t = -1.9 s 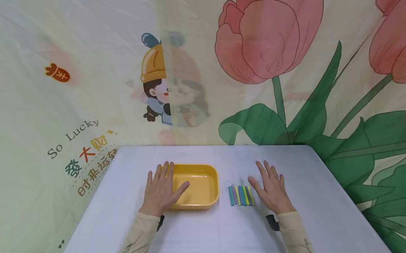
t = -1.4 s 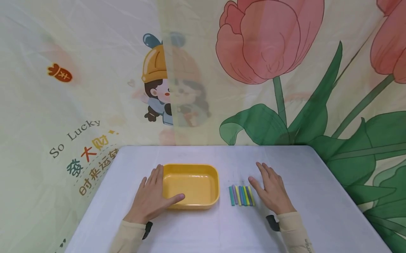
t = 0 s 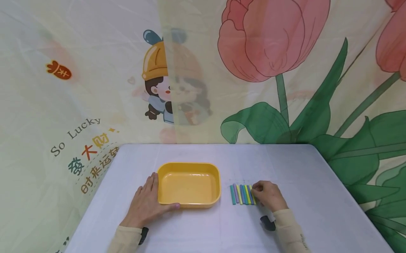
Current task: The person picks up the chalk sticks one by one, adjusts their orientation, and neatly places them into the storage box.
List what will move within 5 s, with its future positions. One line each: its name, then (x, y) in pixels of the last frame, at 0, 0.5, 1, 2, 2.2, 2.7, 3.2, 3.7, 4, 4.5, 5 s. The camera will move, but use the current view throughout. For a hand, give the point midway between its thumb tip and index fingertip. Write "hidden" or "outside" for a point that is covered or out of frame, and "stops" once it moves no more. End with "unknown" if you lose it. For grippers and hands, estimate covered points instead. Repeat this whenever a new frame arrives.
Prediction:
pale yellow chalk stick: (253, 195) (253, 195) (253, 194) (251, 191) (250, 189) (237, 181) (218, 177) (200, 171) (190, 170) (176, 172) (172, 179)
right hand: (252, 191) (252, 191) (252, 190) (250, 189) (249, 185) (235, 177) (217, 172) (198, 167) (189, 166) (175, 169) (171, 177)

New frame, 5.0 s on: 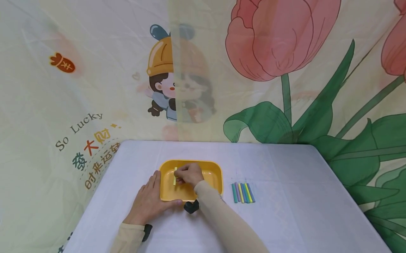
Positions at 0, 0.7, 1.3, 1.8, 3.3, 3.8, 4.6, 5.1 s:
pale yellow chalk stick: (175, 176) (176, 184) stops
right hand: (174, 175) (175, 182) (175, 181) (179, 178) (250, 185) stops

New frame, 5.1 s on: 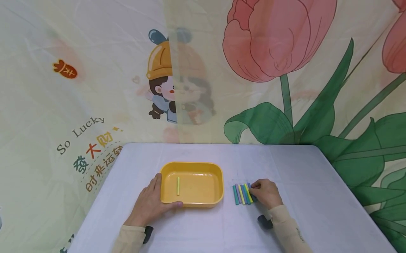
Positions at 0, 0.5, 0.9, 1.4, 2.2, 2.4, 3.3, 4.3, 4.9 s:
blue chalk stick: (252, 193) (250, 190) (246, 186) (238, 182) (212, 180) (206, 177) (185, 176) (181, 184) (181, 186)
right hand: (250, 190) (249, 188) (245, 184) (237, 180) (210, 177) (205, 174) (183, 173) (179, 183) (179, 184)

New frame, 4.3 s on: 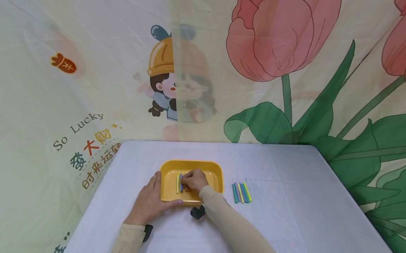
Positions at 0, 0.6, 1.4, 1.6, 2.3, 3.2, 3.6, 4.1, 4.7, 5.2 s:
right hand: (179, 182) (179, 182) (183, 183) (186, 181) (202, 179) (235, 179) (247, 184) (247, 191) stops

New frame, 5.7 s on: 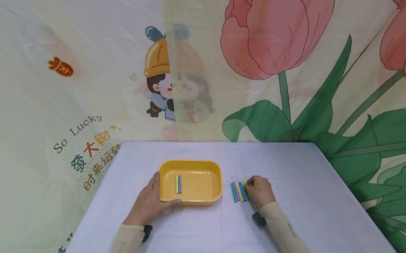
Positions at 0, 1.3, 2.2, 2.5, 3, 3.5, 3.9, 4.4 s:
bright yellow chalk stick: (247, 188) (242, 180) (221, 176) (215, 173) (202, 167) (192, 165) (188, 168) (185, 175)
right hand: (245, 186) (240, 177) (220, 173) (214, 169) (201, 164) (192, 162) (187, 165) (183, 173)

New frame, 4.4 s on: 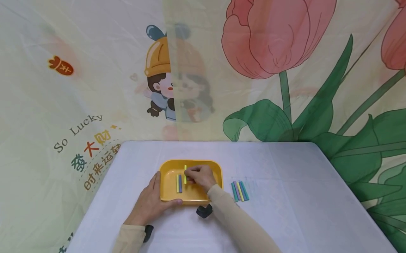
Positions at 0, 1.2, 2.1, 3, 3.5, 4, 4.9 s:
bright yellow chalk stick: (185, 174) (184, 183) stops
right hand: (184, 172) (181, 182) (185, 183) (196, 182) (205, 182) (220, 179) (244, 187)

